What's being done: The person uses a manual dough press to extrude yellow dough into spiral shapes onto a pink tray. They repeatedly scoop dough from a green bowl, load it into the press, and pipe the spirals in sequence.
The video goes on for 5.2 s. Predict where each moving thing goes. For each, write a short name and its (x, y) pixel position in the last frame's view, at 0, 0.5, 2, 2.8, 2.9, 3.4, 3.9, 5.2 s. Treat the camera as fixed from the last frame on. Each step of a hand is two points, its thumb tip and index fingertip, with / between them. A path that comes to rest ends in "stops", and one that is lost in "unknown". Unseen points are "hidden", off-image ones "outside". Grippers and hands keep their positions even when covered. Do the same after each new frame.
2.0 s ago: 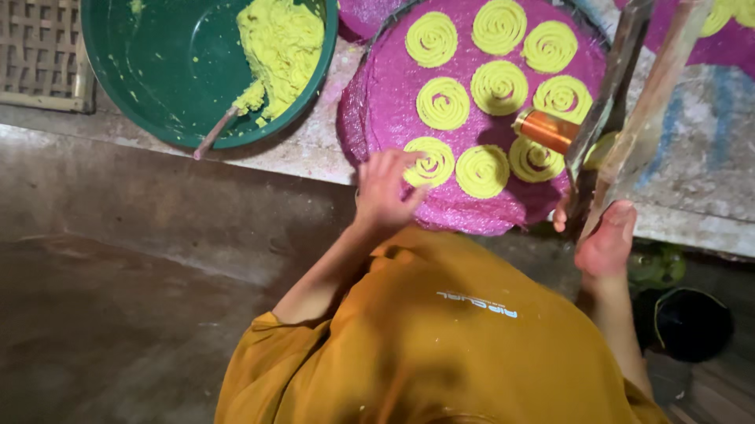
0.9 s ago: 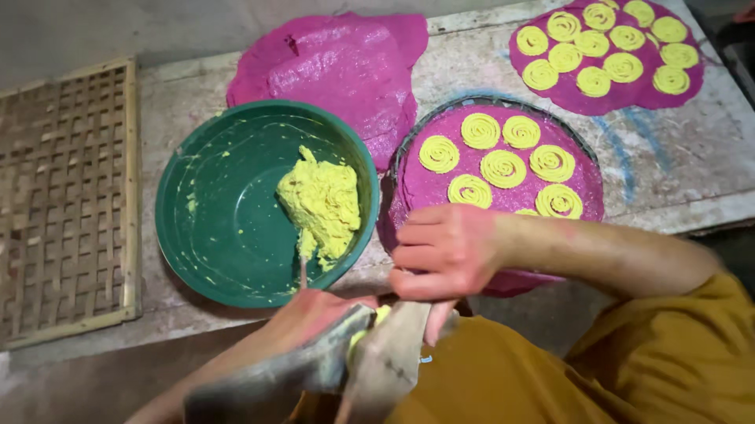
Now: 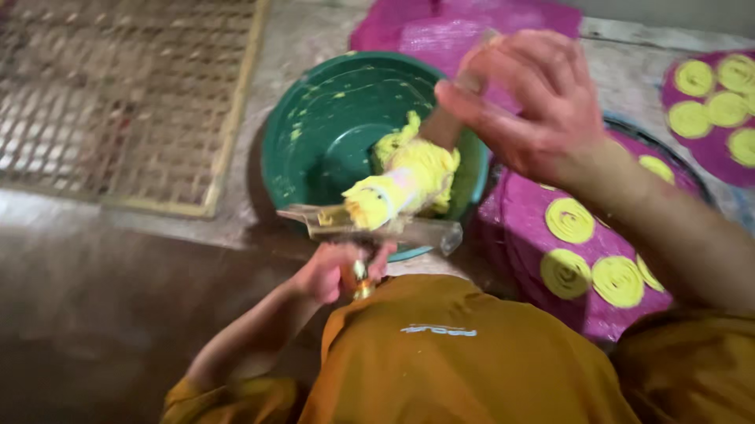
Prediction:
wooden dough press with copper nozzle: (377, 212) (301, 201) (301, 164) (262, 136) (255, 136) (547, 267) (587, 326) (650, 285)
wooden dough spatula: (406, 215) (418, 190) (370, 168) (381, 207) (392, 200) (438, 209) stops
left hand: (362, 252)/(383, 239) (317, 225)/(313, 212) (336, 179)/(313, 151) (290, 159)/(262, 139) (289, 168)/(278, 149) (517, 292)/(513, 274) (564, 337)/(569, 299) (580, 199)/(626, 187)
right hand: (477, 124)/(472, 109) (430, 192)/(436, 190) (451, 192)/(418, 170) (416, 227)/(404, 208) (425, 224)/(408, 203) (665, 257)/(658, 182) (680, 361)/(670, 333) (724, 334)/(649, 332)

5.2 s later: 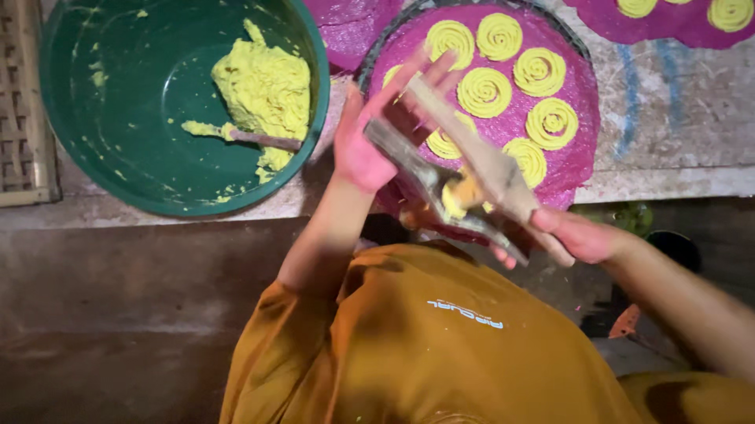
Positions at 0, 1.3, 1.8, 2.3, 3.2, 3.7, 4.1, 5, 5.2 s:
wooden dough press with copper nozzle: (466, 179) (442, 125) (463, 129) (430, 151) (406, 132) (404, 189) (461, 192) (495, 136) (486, 117)
left hand: (354, 94)/(421, 58) (315, 31)/(350, 37) (331, 36)/(369, 41) (293, 53)/(336, 63) (254, 33)/(300, 43) (216, 85)/(269, 104) (312, 75)/(363, 97) (389, 20)/(427, 30) outside/(414, 10)
right hand: (542, 213)/(490, 218) (506, 147)/(505, 179) (528, 148)/(525, 175) (496, 171)/(493, 210) (463, 150)/(462, 175) (485, 205)/(473, 234) (552, 212)/(511, 233) (559, 166)/(540, 202) (543, 147)/(534, 178)

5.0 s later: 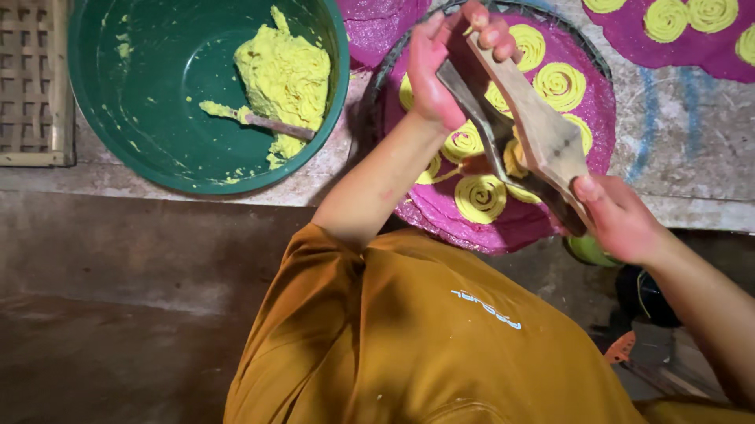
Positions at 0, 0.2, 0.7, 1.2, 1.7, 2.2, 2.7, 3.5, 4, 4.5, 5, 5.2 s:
wooden dough press with copper nozzle: (525, 144) (519, 123) (513, 87) (489, 83) (447, 85) (446, 95) (433, 116) (442, 117) (433, 127) (455, 130) (501, 120) (543, 131)
left hand: (438, 16)/(475, 30) outside/(465, 8) unknown
right hand: (584, 181)/(559, 216) (571, 160)/(556, 191) (571, 130)/(547, 156) (537, 120)/(518, 133) (501, 120)/(485, 136) (503, 130)/(485, 144) (498, 142)/(478, 162) (504, 146)/(478, 160) (498, 145)/(480, 168) (523, 160)/(486, 169) (571, 165)/(514, 176) (604, 177)/(539, 179)

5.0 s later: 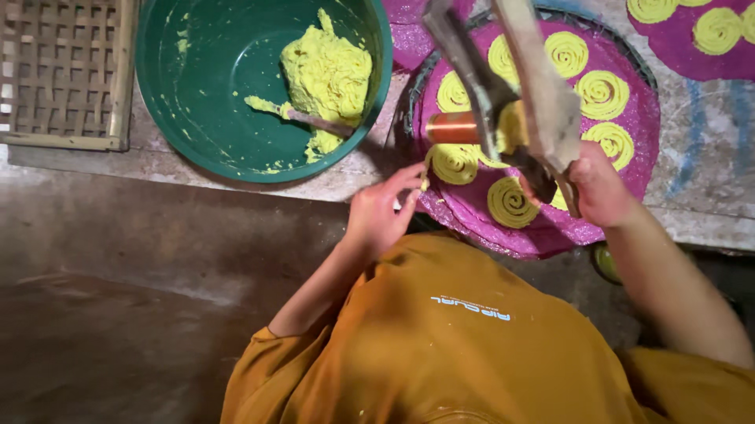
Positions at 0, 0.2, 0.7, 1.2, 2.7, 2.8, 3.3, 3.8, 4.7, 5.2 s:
wooden dough press with copper nozzle: (519, 120) (563, 132) (626, 181) (520, 190) (298, 214) (290, 212) (224, 216) outside outside outside
pink sheet with dough spirals: (537, 127) (537, 127) (537, 127) (537, 127) (537, 127) (537, 127) (537, 127) (537, 127) (492, 95) (488, 99)
left hand: (417, 194)/(421, 176) (436, 209)/(452, 183) (466, 187)/(480, 164) (463, 196)/(478, 153) (316, 188)/(297, 172) (306, 189)/(285, 170) (256, 216)/(207, 170) (252, 205)/(271, 180) (390, 100)/(382, 86) (389, 101)/(376, 95)
right hand: (589, 165)/(532, 178) (625, 179)/(559, 181) (665, 244)/(599, 204) (575, 242)/(530, 223) (491, 197)/(477, 183) (500, 190)/(482, 175) (313, 251)/(285, 193) outside (597, 65)/(604, 67) (601, 53)/(605, 50)

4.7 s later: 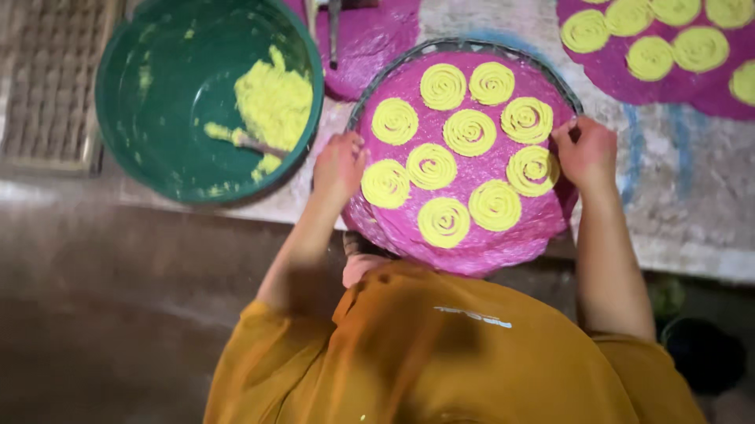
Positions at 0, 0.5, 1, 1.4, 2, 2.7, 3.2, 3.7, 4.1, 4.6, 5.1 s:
wooden dough press with copper nozzle: (328, 12) (328, 12) (328, 12) (328, 12) (328, 12) outside (419, 5) (561, 147) (499, 156) (477, 151) (445, 144)
pink sheet with dough spirals: (462, 151) (467, 156) (521, 148) (691, 115) (722, 123) (662, 127) stops
left hand: (364, 154)/(357, 142) (366, 153)/(355, 148) (419, 114)/(411, 111) (576, 62)/(570, 58) (530, 72)/(528, 55) (321, 198)/(315, 182) (335, 198)/(332, 188) (387, 175)/(373, 170) (450, 188)/(446, 143) (459, 193)/(470, 150) (349, 81)/(367, 94)
right hand: (557, 127)/(564, 129) (556, 118)/(560, 115) (609, 109)/(609, 109) outside outside (352, 30)/(362, 21) outside/(409, 1) (568, 221)/(555, 189) (505, 233)/(492, 212) (543, 182)/(512, 198) (502, 152)/(509, 196)

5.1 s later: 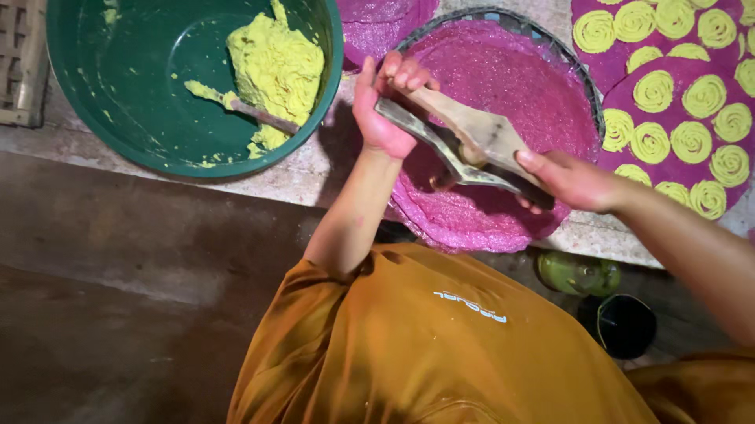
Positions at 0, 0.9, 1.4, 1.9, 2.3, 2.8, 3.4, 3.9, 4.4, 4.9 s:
wooden dough press with copper nozzle: (472, 144) (465, 140) (457, 154) (442, 130) (464, 167) (485, 110) (425, 127) (448, 119) (555, 134) (627, 153)
left hand: (365, 59)/(387, 78) (350, 55)/(381, 77) (345, 66)/(377, 89) (325, 34)/(359, 58) (358, 77)/(384, 98) (380, 5)/(404, 30) (296, 41)/(336, 46) (398, 160)/(386, 132) (431, 193)/(434, 172) (417, 179)/(415, 143)
right hand: (521, 154)/(517, 196) (519, 156)/(524, 184) (515, 172)/(519, 208) (488, 152)/(493, 175) (518, 184)/(522, 220) (527, 132)/(532, 158) (474, 137)/(476, 155) (491, 139)/(480, 146) (582, 174)/(538, 174) (630, 198)/(574, 190)

